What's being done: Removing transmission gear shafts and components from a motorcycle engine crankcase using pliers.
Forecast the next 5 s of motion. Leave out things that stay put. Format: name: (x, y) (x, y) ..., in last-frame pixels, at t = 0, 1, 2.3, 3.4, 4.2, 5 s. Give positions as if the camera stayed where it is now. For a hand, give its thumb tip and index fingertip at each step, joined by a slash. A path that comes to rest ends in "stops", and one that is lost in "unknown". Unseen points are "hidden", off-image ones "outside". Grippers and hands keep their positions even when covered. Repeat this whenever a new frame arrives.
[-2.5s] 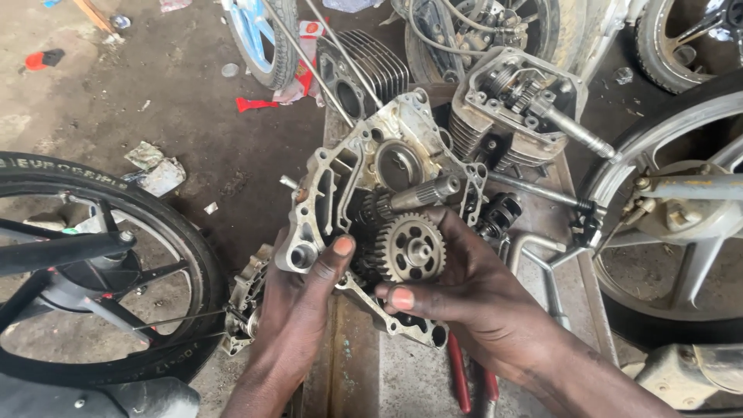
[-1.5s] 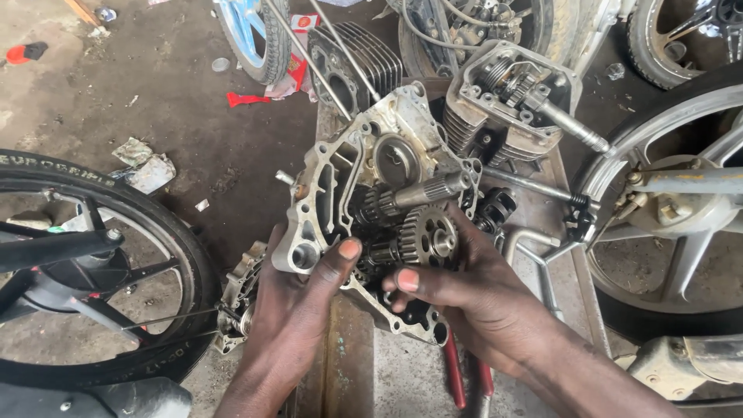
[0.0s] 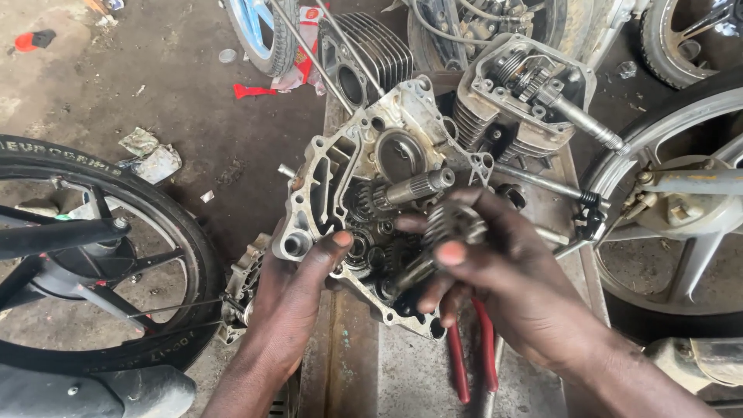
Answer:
aluminium crankcase half with long studs: (371, 207) (375, 206) (383, 206) (374, 209) (368, 216) (365, 222)
transmission shaft with large gear: (439, 250) (426, 264) (420, 262) stops
splined transmission shaft with small gears: (388, 195) (388, 195) (481, 154) (431, 207) (452, 195) (436, 206)
left hand: (346, 231)/(318, 201) (346, 234)/(331, 191) (359, 236)/(300, 202) (326, 231)/(313, 192) (300, 238)/(312, 224) (301, 243)/(300, 240)
right hand: (448, 259)/(436, 205) (449, 305)/(409, 234) (596, 115)/(585, 140) (494, 185)/(483, 201) (514, 177)/(510, 192) (500, 181)/(486, 193)

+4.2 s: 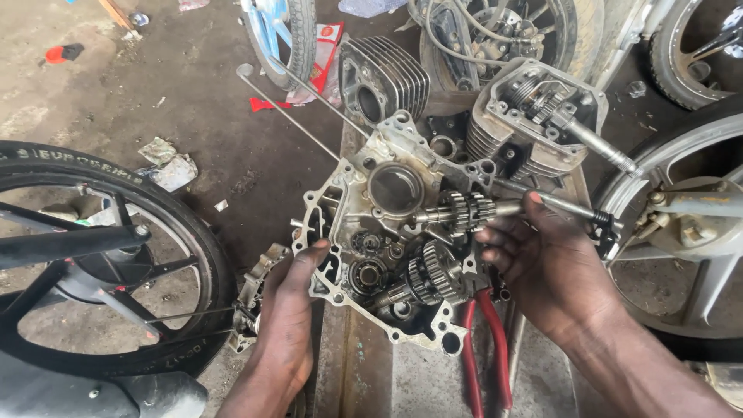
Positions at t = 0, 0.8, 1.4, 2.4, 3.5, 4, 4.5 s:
splined transmission shaft with small gears: (467, 211) (451, 221) (453, 226) (451, 261) (448, 276) (455, 280) (449, 279)
left hand: (322, 251)/(331, 236) (322, 255)/(319, 251) (317, 240)/(261, 223) (437, 283)/(455, 231) (447, 327)/(458, 232) (483, 317)/(458, 243) (473, 320)/(451, 243)
right hand: (528, 196)/(524, 210) (515, 199)/(500, 210) (518, 204)/(495, 211) (496, 273)/(504, 255) (478, 292)/(465, 282) (507, 253)/(462, 259) (479, 294)/(455, 256)

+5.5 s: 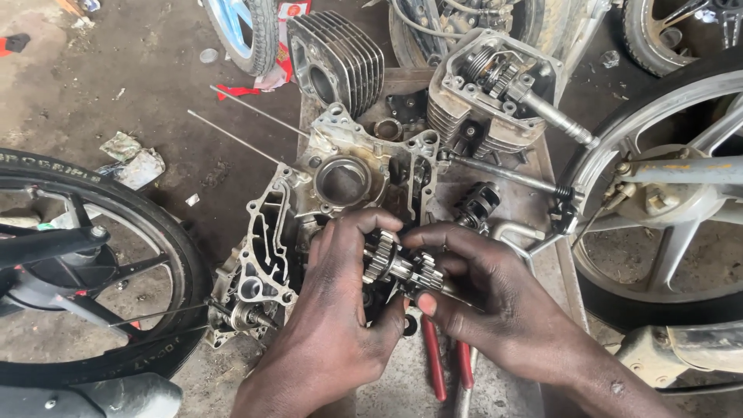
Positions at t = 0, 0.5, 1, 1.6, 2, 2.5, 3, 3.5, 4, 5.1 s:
splined transmission shaft with small gears: (402, 266) (403, 269) (406, 266) (418, 276) (413, 288) (410, 288) (411, 290) (413, 292) (415, 295) (412, 298)
left hand: (399, 307)/(399, 228) (382, 315)/(404, 231) (391, 284)/(397, 227) (412, 307)/(405, 233) (410, 329)/(396, 254) (403, 338)/(397, 249) (406, 332)/(394, 259) (408, 340)/(396, 259) (406, 348)/(396, 261) (404, 350)/(394, 265)
right hand: (418, 300)/(399, 245) (417, 296)/(400, 263) (419, 300)/(412, 254) (427, 300)/(414, 260) (416, 329)/(409, 267) (417, 323)/(409, 263) (412, 328)/(407, 262) (408, 331)/(414, 277) (412, 333)/(416, 280) (406, 333)/(413, 292)

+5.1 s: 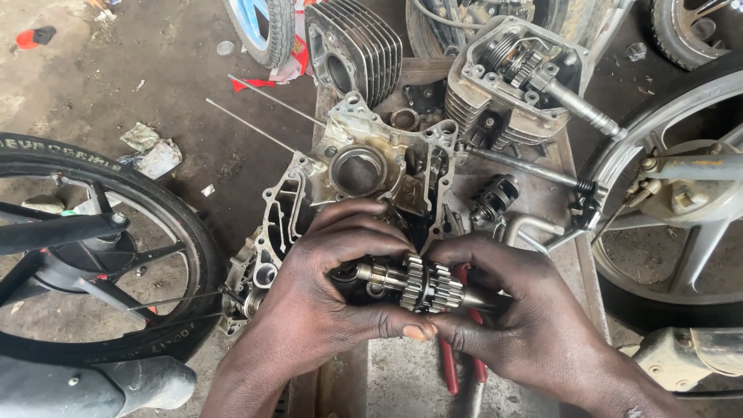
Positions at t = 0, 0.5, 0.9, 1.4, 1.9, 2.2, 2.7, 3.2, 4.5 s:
splined transmission shaft with small gears: (428, 286) (439, 263) (442, 258) (442, 270) (432, 283) stops
left hand: (420, 337)/(411, 252) (430, 328)/(415, 219) (428, 291)/(414, 211) (425, 306)/(417, 233) (417, 323)/(396, 249) (427, 323)/(386, 265) (428, 321)/(403, 246) (422, 328)/(410, 247) (420, 323)/(412, 235)
right hand: (421, 320)/(429, 279) (448, 293)/(429, 250) (442, 291)/(432, 256) (440, 303)/(426, 261) (426, 326)/(436, 266) (419, 324)/(437, 271) (419, 322)/(437, 268) (419, 323)/(438, 267) (429, 322)/(440, 261)

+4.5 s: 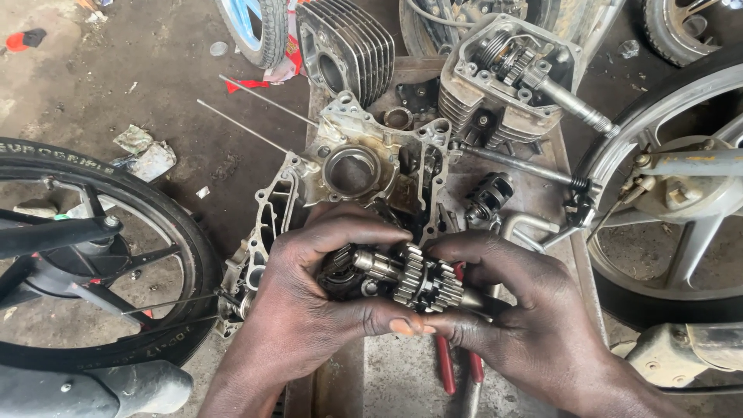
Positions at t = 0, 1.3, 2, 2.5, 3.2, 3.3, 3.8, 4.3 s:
splined transmission shaft with small gears: (425, 281) (422, 284) (433, 269) (436, 253) (431, 248) (419, 247) (403, 237) (422, 253)
left hand: (413, 324)/(405, 236) (415, 327)/(399, 245) (438, 348)/(425, 214) (459, 302)/(434, 229) (448, 299)/(425, 213) (446, 288)/(425, 205) (420, 262)/(397, 186) (448, 288)/(424, 201)
right hand: (423, 323)/(434, 261) (421, 326)/(430, 268) (424, 308)/(437, 254) (452, 284)/(444, 264) (481, 253)/(456, 234) (480, 255)/(456, 232) (504, 241)/(452, 223) (439, 288)/(434, 240)

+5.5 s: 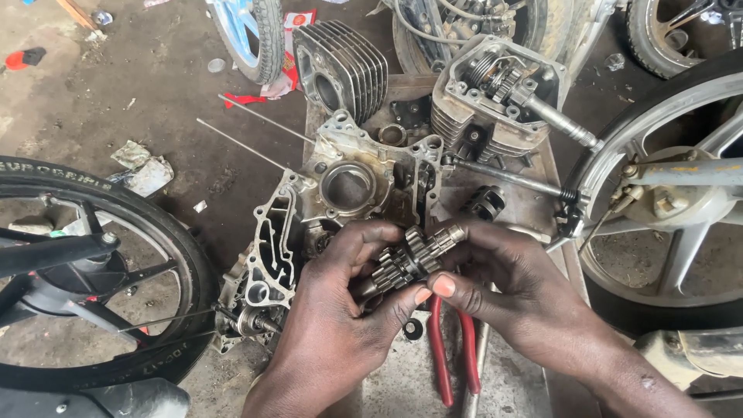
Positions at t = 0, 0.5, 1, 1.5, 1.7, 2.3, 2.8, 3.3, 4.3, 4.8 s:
splined transmission shaft with small gears: (411, 260) (414, 265) (417, 270) (417, 269) (419, 271) (423, 273) (426, 275) (464, 322) (428, 289) (432, 254)
left hand: (425, 288)/(406, 237) (433, 298)/(406, 224) (441, 306)/(412, 228) (444, 309)/(409, 216) (441, 311)/(410, 217) (446, 312)/(413, 212) (442, 313)/(429, 234) (443, 353)/(440, 288) (426, 330)/(388, 182) (444, 289)/(387, 185)
right hand: (434, 284)/(413, 249) (442, 293)/(421, 239) (453, 280)/(431, 228) (453, 279)/(435, 211) (475, 274)/(429, 219) (451, 268)/(436, 214) (450, 285)/(433, 243) (457, 284)/(433, 269) (497, 208)/(469, 257) (460, 266)/(453, 234)

